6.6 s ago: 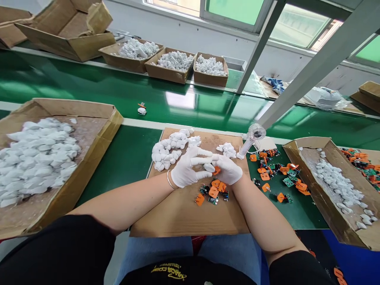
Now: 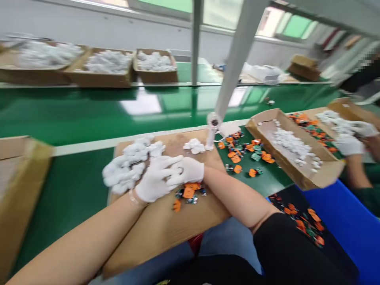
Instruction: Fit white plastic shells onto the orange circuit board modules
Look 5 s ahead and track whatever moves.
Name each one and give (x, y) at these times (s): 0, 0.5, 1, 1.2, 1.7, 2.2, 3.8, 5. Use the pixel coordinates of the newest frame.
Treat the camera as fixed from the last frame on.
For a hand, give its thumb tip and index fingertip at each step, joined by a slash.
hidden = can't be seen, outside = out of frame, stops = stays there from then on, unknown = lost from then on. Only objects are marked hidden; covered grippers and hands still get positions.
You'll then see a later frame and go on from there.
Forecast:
orange circuit board module: (180, 171) (170, 173) (154, 175) (154, 174) (158, 174) (163, 171) hidden (173, 118)
white plastic shell: hidden (166, 170) (168, 167) (167, 166) (169, 164) (169, 163) hidden hidden
left hand: (181, 178)/(181, 174) (181, 175)/(173, 164) (178, 174)/(173, 155) (177, 173)/(170, 154) (175, 171)/(173, 152) (173, 169)/(170, 150) (178, 174)/(179, 163) (172, 117)/(168, 117)

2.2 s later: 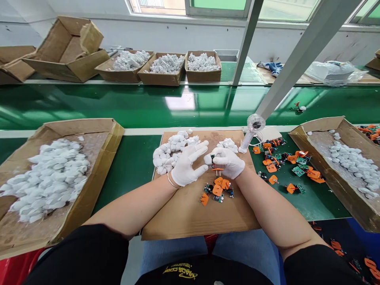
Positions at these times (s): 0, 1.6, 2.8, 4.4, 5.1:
orange circuit board module: (217, 167) hidden (215, 118) (172, 123) (172, 123)
white plastic shell: (208, 159) hidden hidden (164, 123) (164, 123)
left hand: (208, 166)/(209, 147) (212, 172)/(214, 161) (211, 117)/(207, 116) (207, 151)/(205, 149) (209, 162)/(209, 155)
right hand: (213, 160)/(213, 157) (206, 168)/(205, 166) unknown

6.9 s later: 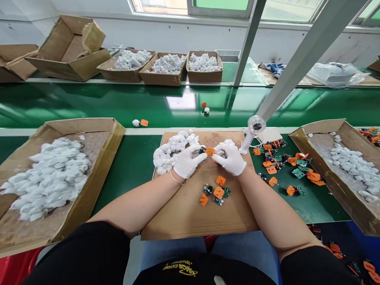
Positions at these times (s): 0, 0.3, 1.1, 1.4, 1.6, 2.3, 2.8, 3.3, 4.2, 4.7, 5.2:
orange circuit board module: (209, 151) (211, 152) (210, 155) (205, 154) (204, 154) (206, 154) (208, 159) (210, 164) (206, 169) (203, 172) (204, 174)
white plastic shell: hidden hidden hidden hidden (219, 146) (218, 151) (214, 154) (214, 159) (210, 165) (208, 168) (207, 168)
left hand: (208, 155)/(205, 149) (208, 156)/(206, 146) (207, 158)/(207, 152) (206, 158)/(203, 147) (202, 152)/(198, 143) (208, 160)/(204, 150) (211, 162)/(210, 153) (214, 168)/(212, 157) (215, 173)/(216, 161) (207, 175)/(206, 161) (210, 181)/(208, 164)
right hand: (211, 156)/(213, 153) (209, 159)/(211, 152) (213, 154)/(214, 152) (211, 157)/(209, 150) (213, 150)/(213, 142) (216, 155)/(215, 147) (212, 159)/(211, 156) (213, 163)/(215, 158) (210, 171)/(212, 161) (207, 175)/(205, 162) (205, 180)/(202, 168)

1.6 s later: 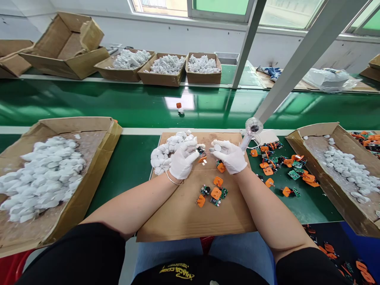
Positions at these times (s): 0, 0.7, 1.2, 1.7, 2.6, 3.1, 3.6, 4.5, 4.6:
orange circuit board module: (202, 154) (203, 155) (206, 160) (207, 165) (204, 170) (202, 173) stops
white plastic shell: (217, 147) (216, 152) (212, 155) (212, 160) (208, 166) (206, 169) (205, 169) (203, 173) (202, 176)
left hand: (200, 153)/(197, 144) (206, 161)/(202, 151) (208, 163)/(207, 154) (212, 168)/(210, 158) (213, 174)/(214, 161) (205, 175)/(204, 162) (208, 182)/(206, 165) (208, 178)/(206, 168) (206, 177)/(204, 165)
right hand: (211, 151)/(211, 143) (214, 156)/(213, 148) (210, 160)/(209, 157) (211, 164)/(212, 159) (208, 172)/(210, 161) (205, 176)/(203, 163) (203, 181)/(200, 168) (201, 175)/(198, 169) (201, 173)/(198, 171)

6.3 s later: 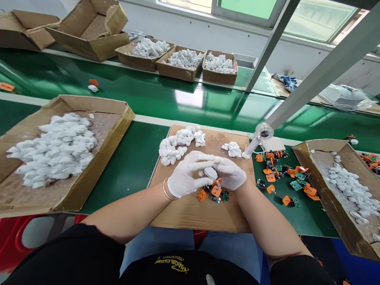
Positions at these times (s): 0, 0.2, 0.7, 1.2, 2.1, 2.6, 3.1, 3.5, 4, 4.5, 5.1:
white plastic shell: (211, 173) (210, 175) (207, 180) (207, 178) (209, 176) (206, 169) (206, 175) (207, 177) (206, 178) (205, 173) (204, 167)
left hand: (214, 179)/(215, 166) (215, 187)/(217, 166) (216, 184)/(217, 174) (217, 189)/(220, 168) (215, 183)/(219, 167) (213, 174)/(212, 162) (213, 181)/(212, 173) (213, 190)/(212, 177) (214, 183)/(214, 179) (214, 181)/(215, 171) (213, 174)/(211, 158)
right hand: (216, 169)/(203, 168) (214, 179)/(206, 170) (213, 180)/(210, 181) (213, 181)/(210, 175) (210, 173)/(212, 169) (210, 171)/(206, 167) (208, 179)/(205, 178) (207, 185)/(195, 170) (201, 184)/(203, 178) (201, 174)/(202, 175) (205, 166)/(203, 169)

